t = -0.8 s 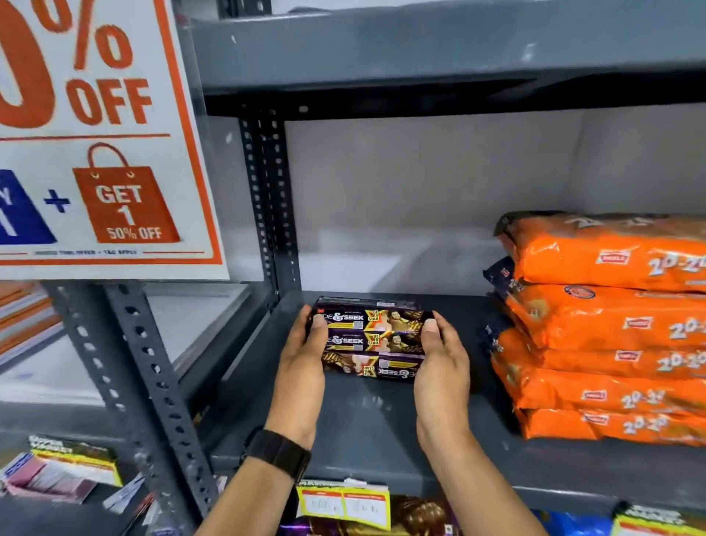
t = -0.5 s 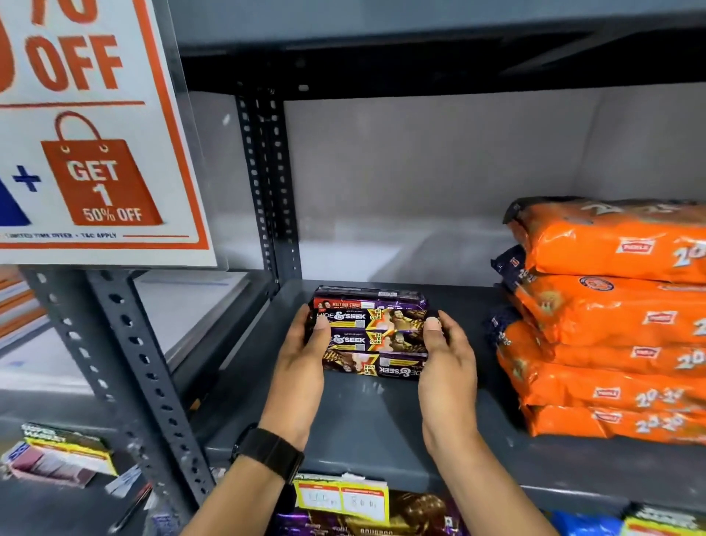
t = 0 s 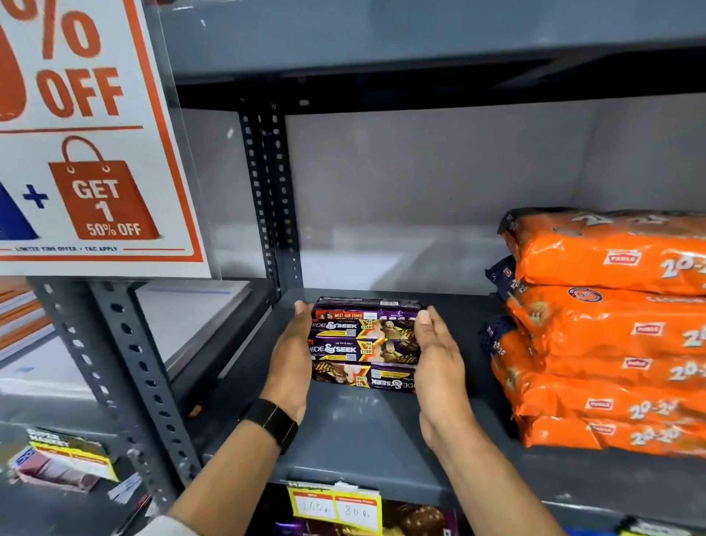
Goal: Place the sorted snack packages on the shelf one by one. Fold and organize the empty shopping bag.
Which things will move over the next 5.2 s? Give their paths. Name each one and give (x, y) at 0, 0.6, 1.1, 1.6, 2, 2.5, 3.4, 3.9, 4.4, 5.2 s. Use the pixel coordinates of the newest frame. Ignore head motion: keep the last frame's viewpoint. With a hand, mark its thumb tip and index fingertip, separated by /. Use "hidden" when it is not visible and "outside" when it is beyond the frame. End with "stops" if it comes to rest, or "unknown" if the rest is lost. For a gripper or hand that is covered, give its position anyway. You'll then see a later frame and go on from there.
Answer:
left hand: (303, 300)/(337, 308) (277, 314)/(279, 302) outside unknown
right hand: (421, 315)/(424, 303) (448, 325)/(459, 305) outside unknown

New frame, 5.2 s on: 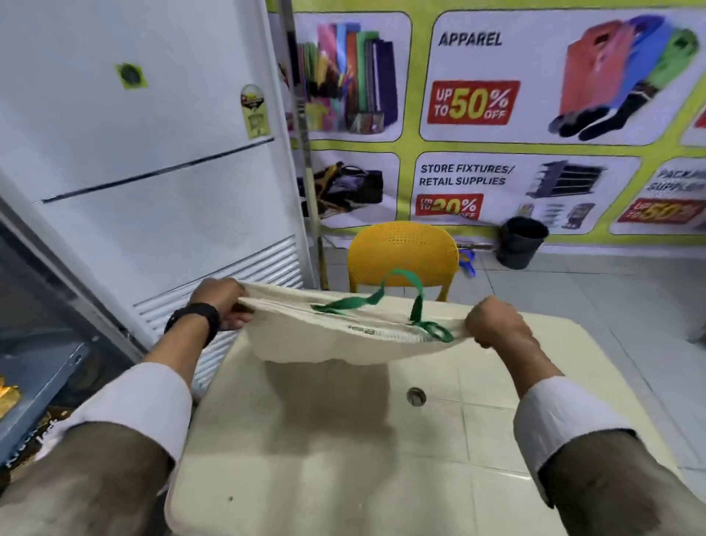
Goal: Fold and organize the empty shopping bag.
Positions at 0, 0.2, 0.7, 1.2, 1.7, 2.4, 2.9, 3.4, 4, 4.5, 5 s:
cream cloth shopping bag with green handles: (351, 328) (384, 322) (403, 253) (390, 401) (387, 384) (377, 368) (384, 379) (395, 381) (364, 374) (362, 379) (393, 401)
left hand: (243, 289)/(249, 292) (268, 272)/(277, 267) (270, 232)/(265, 204) (299, 454)/(304, 434) (303, 403)/(292, 414) (318, 349)/(312, 356) (342, 349)/(335, 340) (378, 376)/(379, 366) (353, 357)/(349, 362) (345, 366)/(337, 369) (381, 398)/(376, 391)
right hand: (489, 309)/(483, 304) (516, 293)/(505, 293) (552, 274)/(561, 260) (503, 484)/(486, 475) (496, 416)/(490, 413) (439, 356)/(458, 360) (427, 390)/(445, 391) (423, 367)/(429, 368) (370, 369)/(361, 361) (362, 361)/(371, 342) (413, 391)/(419, 388)

